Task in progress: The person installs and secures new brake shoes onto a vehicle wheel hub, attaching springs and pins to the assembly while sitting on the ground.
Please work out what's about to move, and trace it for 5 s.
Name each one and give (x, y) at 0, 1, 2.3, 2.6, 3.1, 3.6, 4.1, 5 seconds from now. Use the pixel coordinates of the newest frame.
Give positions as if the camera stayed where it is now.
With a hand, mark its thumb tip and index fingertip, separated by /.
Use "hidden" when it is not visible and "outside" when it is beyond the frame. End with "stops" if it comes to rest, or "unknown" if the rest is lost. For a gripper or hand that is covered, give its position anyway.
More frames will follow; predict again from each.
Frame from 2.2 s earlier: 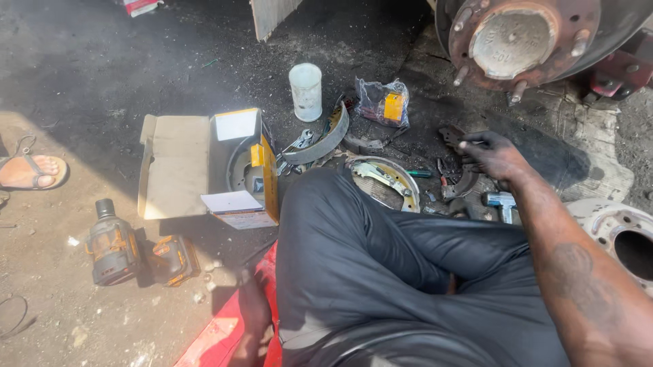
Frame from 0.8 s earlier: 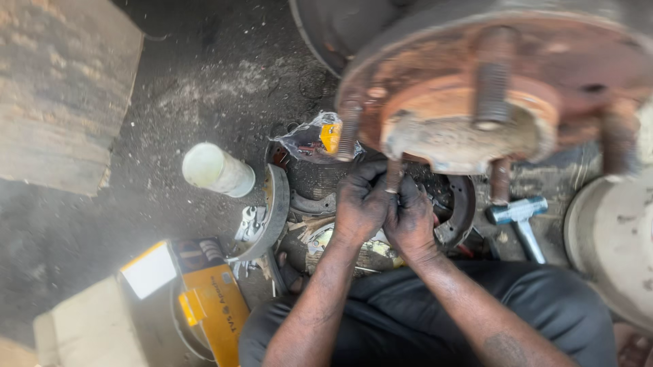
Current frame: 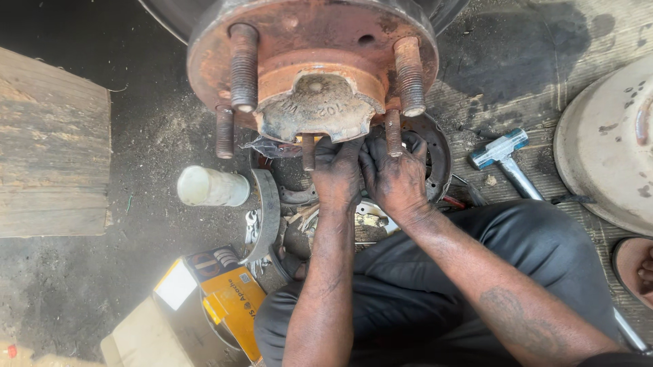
new brake shoe with lever: (369, 214) (369, 214) (369, 214) (369, 214) (369, 214) (369, 214) (369, 214) (351, 207)
brake adjuster rod with coil spring: hidden hidden (346, 137) (346, 136) (344, 142) (343, 148) (332, 156) hidden
left hand: (360, 132)/(351, 124) (360, 130)/(355, 124) (354, 151)/(342, 122) (343, 139)/(330, 120) (350, 136)/(353, 127) (340, 122)/(345, 121) (334, 123)/(337, 123) (325, 118)/(334, 124)
right hand: (364, 156)/(371, 134) (360, 154)/(376, 123) (351, 159)/(355, 150) (353, 161)/(354, 148) (359, 156)/(361, 139) (342, 164)/(352, 156) (329, 170)/(338, 165) (383, 207)/(379, 205)

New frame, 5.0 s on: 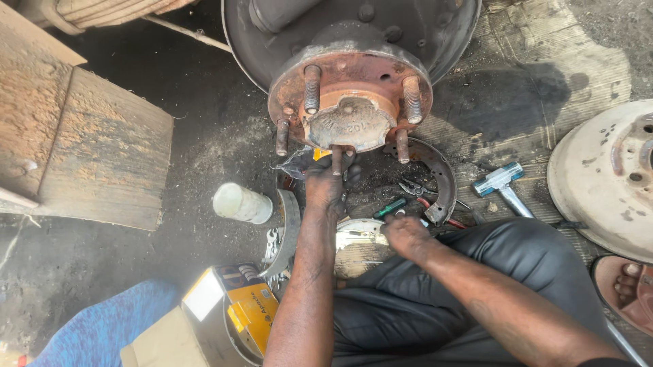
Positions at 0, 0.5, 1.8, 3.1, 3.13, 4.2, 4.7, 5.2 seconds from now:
new brake shoe with lever: (362, 230) (362, 229) (377, 206) (392, 216) (392, 216) (390, 220) (390, 225) (396, 220)
left hand: (345, 147)/(351, 153) (347, 144)/(352, 153) (358, 152)/(353, 149) (359, 154)/(354, 149) (360, 154)/(354, 149) (362, 152)/(342, 142) (360, 155)/(352, 147) (359, 154)/(351, 148)
right hand: (392, 233)/(388, 231) (370, 232)/(383, 211) (385, 199)/(376, 205) (385, 175)/(384, 177) (384, 173)/(382, 175) (383, 209)/(380, 196) (389, 223)/(389, 208) (378, 200)/(382, 196)

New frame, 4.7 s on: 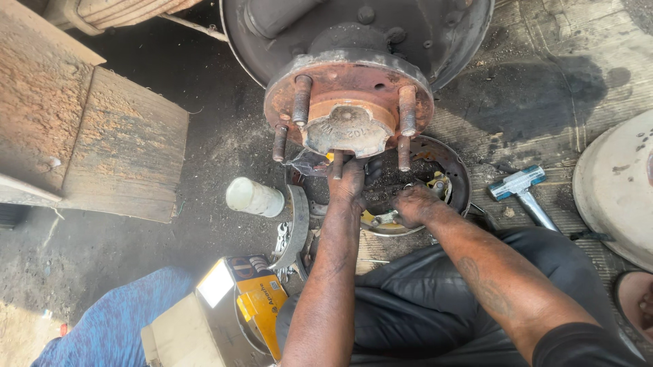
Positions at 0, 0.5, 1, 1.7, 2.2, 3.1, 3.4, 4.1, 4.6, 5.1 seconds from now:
left hand: (367, 153)/(359, 145) (365, 152)/(358, 146) (366, 156)/(355, 141) (380, 178)/(388, 175) (380, 178)/(388, 178) (390, 154)/(384, 138) (391, 150)/(389, 146) (375, 142)/(383, 149) (384, 147)/(399, 153) (399, 144)/(413, 161)
right hand: (397, 222)/(398, 206) (385, 199)/(390, 195) (387, 160)/(379, 158) (378, 152)/(371, 160) (382, 163)/(374, 171) (401, 162)/(386, 153) (396, 165)/(395, 160) (390, 170)/(392, 169) (374, 173)/(380, 168) (379, 171)/(385, 161)

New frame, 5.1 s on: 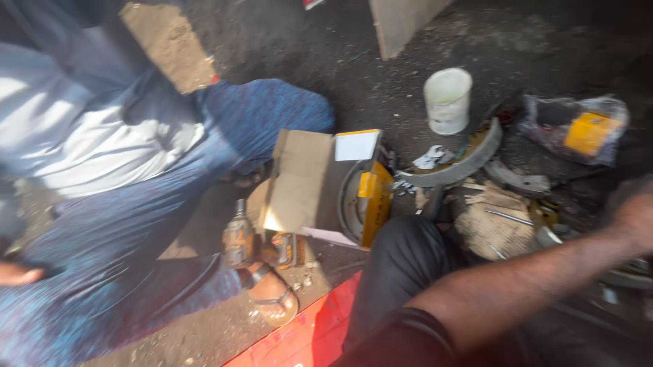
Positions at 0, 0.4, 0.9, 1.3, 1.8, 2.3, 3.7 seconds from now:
brake adjuster rod with coil spring: hidden hidden (647, 209) (648, 203) outside outside outside
right hand: (614, 199)/(633, 195) (637, 219)/outside (642, 211)/(641, 215) (634, 206)/(634, 213) (637, 217)/(639, 218) (652, 216)/(645, 219) (640, 222)/(640, 223)

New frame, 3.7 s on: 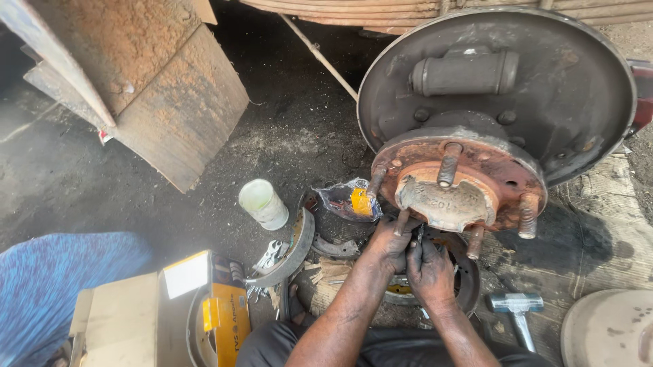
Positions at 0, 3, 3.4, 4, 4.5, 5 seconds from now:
orange and black cordless impact wrench: hidden hidden hidden (615, 303) (566, 238) (496, 225)
brake adjuster rod with coil spring: (420, 234) (439, 220) (423, 224) hidden hidden hidden
right hand: (413, 245)/(416, 244) (433, 222)/(441, 226) (422, 234)/(427, 236) (424, 250)/(430, 253) (472, 274)/(476, 280) (533, 288)/(535, 299)

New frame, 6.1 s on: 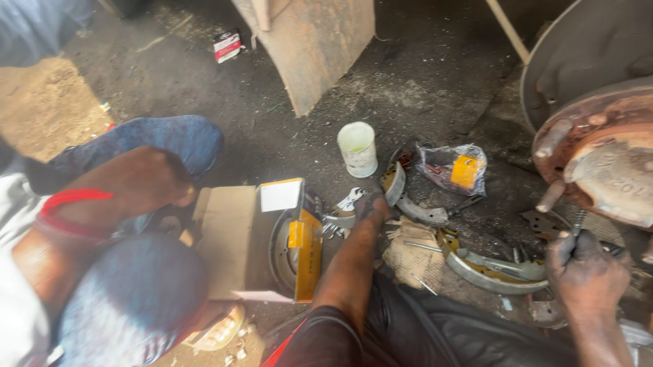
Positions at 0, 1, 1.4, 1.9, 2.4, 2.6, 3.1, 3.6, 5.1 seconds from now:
new brake shoe with grey lining: (388, 194) (380, 194) (376, 196) (361, 206) (356, 230) stops
left hand: (399, 217)/(382, 201) (383, 209)/(362, 186) (382, 211)/(359, 189) (374, 216)/(354, 207) (392, 197)/(382, 190) (478, 227)/(479, 219) (567, 221)/(571, 230) (556, 217)/(562, 213) (512, 201)/(512, 206)
right hand: (568, 240)/(573, 256) (571, 238)/(577, 259) (564, 236)/(569, 251) (564, 235)/(568, 253) (565, 238)/(566, 253) (564, 233)/(567, 247) (547, 231)/(554, 230) (544, 226)/(552, 230) (505, 206)/(517, 197)

